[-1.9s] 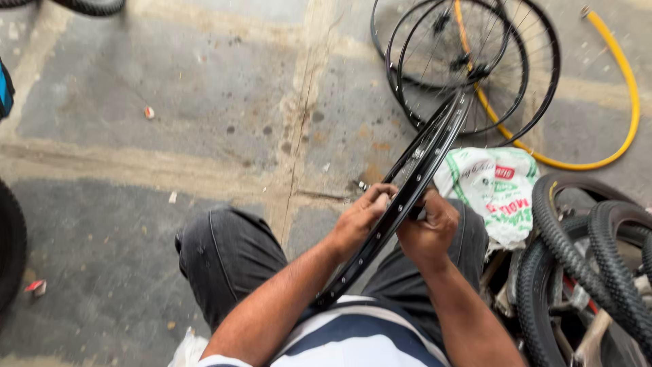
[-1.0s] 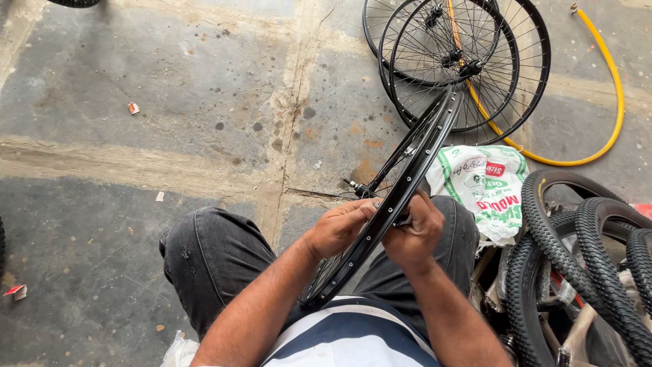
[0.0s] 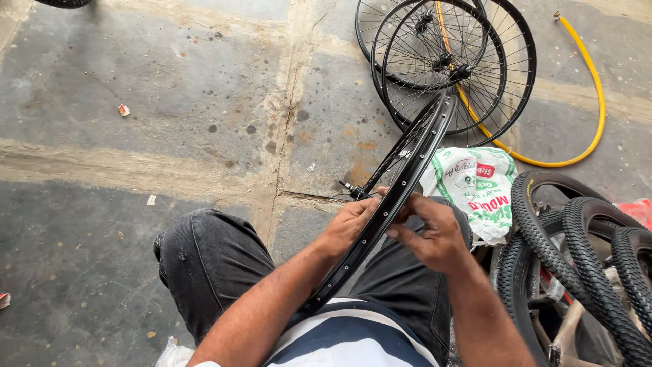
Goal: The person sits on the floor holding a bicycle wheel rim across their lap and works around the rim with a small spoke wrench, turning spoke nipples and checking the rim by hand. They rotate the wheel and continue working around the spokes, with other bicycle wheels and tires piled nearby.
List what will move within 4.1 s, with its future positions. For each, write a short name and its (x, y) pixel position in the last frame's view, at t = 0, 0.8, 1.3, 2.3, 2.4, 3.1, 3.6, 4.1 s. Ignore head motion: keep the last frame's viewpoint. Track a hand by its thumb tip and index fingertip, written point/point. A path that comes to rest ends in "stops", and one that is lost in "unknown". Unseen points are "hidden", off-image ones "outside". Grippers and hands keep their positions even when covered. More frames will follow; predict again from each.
black spoked bicycle wheel: (383, 200) (384, 200) (383, 201) (375, 198) (373, 197) (382, 181) stops
small metal spoke wrench: (408, 221) (409, 222) (404, 220) (391, 213) (391, 212) (394, 204) (397, 197) hidden
left hand: (376, 202)/(399, 212) (368, 214)/(390, 212) (369, 205)/(384, 199) (336, 185)/(375, 193) (336, 181)/(370, 184) (363, 264)/(356, 227) (374, 257)/(348, 198) (372, 247)/(340, 185)
right hand: (388, 232)/(385, 195) (381, 225)/(386, 201) (376, 213)/(391, 205) (360, 215)/(376, 200) (362, 213)/(378, 199) (393, 198)/(395, 173) (372, 179)/(388, 183) (355, 189)/(361, 176)

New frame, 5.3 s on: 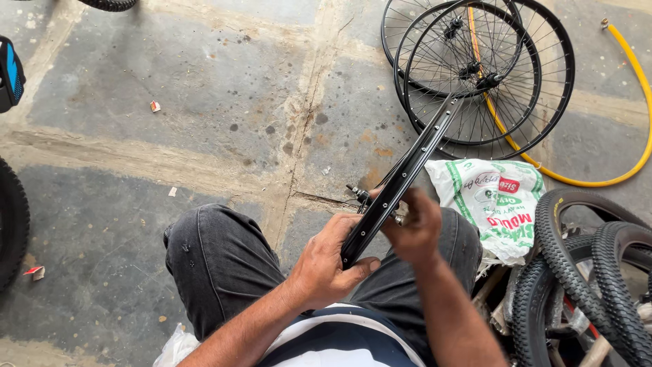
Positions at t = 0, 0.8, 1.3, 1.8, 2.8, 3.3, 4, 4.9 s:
black spoked bicycle wheel: (396, 186) (399, 188) (401, 185) (400, 186) (392, 203) (389, 208) stops
small metal spoke wrench: (398, 217) (405, 214) hidden hidden (408, 220) (411, 224) (414, 230) (410, 231)
left hand: (378, 265)/(368, 220) (380, 264)/(367, 221) (395, 244)/(392, 201) (388, 242)/(378, 204) (337, 271)/(342, 257) (385, 200)/(408, 214) (377, 221)/(399, 220) (387, 210)/(411, 217)
right hand: (375, 212)/(384, 189) (377, 213)/(391, 199) (391, 218)/(400, 206) (402, 213)/(400, 205) (378, 214)/(392, 199) (390, 235)/(393, 204) (383, 221)/(400, 217) (391, 240)/(391, 211)

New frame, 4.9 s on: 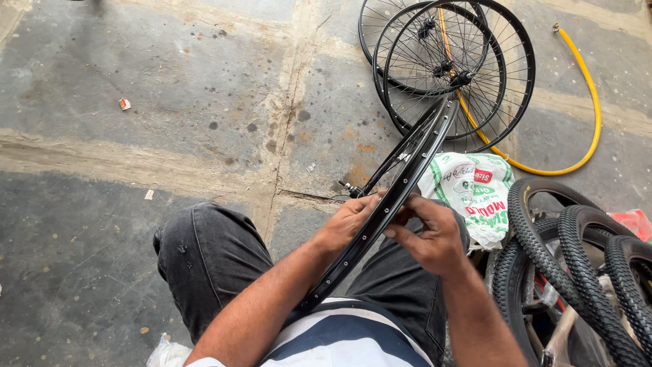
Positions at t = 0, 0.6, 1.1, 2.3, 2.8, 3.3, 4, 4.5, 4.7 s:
black spoked bicycle wheel: (381, 201) (381, 201) (382, 201) (379, 198) (388, 186) (378, 189) (382, 174) stops
small metal spoke wrench: (402, 219) (399, 220) hidden (391, 215) (411, 194) (400, 194) (384, 195) (377, 200) (374, 202)
left hand: (379, 200)/(400, 206) (367, 217)/(376, 222) (373, 203)/(394, 202) (374, 231)/(371, 186) (355, 269)/(364, 220) (352, 277)/(352, 230) (368, 247)/(342, 181) (352, 248)/(323, 181) (355, 251)/(332, 185)
right hand: (385, 229)/(384, 201) (369, 208)/(385, 207) (383, 223)/(380, 194) (371, 219)/(379, 198) (402, 211)/(421, 192) (405, 187)/(393, 174) (357, 198)/(360, 177) (364, 208)/(353, 183) (353, 188)/(365, 189)

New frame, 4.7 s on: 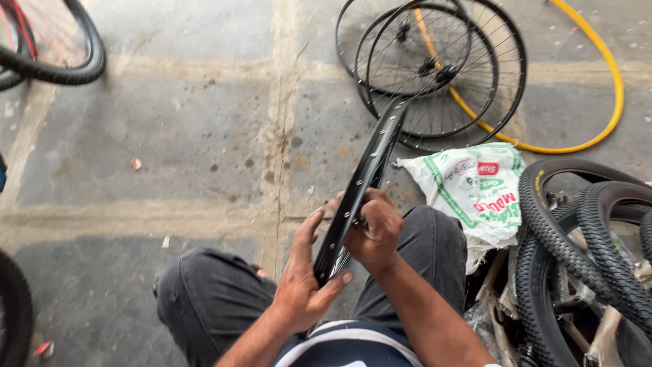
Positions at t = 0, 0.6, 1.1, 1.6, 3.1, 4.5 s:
black spoked bicycle wheel: (360, 196) (367, 194) (369, 193) (372, 195) (376, 194) (375, 205)
small metal spoke wrench: (360, 221) (380, 220) (382, 223) (384, 225) hidden hidden
left hand: (347, 274)/(313, 212) (359, 276)/(345, 231) (361, 274)/(341, 229) (362, 275)/(342, 232) (367, 279)/(345, 232) (358, 299)/(342, 281)
right hand: (337, 211)/(349, 210) (355, 232)/(358, 200) (341, 215)/(345, 206) (349, 213)/(375, 218) (381, 234)/(368, 212) (398, 224)/(403, 209)

